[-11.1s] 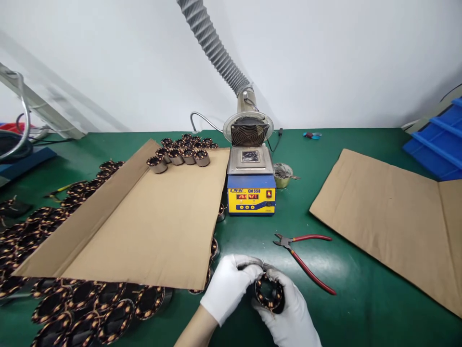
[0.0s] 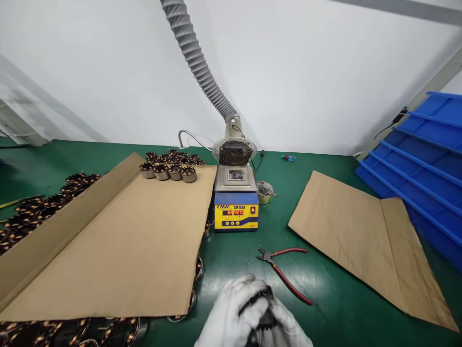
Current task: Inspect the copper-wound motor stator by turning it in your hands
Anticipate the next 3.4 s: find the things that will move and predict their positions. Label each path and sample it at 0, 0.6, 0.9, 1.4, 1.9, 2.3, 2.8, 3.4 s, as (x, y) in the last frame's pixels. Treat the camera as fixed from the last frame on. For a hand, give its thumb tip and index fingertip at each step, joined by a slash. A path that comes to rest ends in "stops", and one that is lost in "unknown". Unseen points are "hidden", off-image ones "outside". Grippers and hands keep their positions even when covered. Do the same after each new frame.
left hand: (265, 307)/(267, 288) (269, 302)/(270, 290) (259, 285)/(258, 272) (265, 308)/(254, 273) (248, 279)/(248, 271) (248, 275)/(246, 262) (247, 288)/(245, 276) (240, 285)/(239, 276)

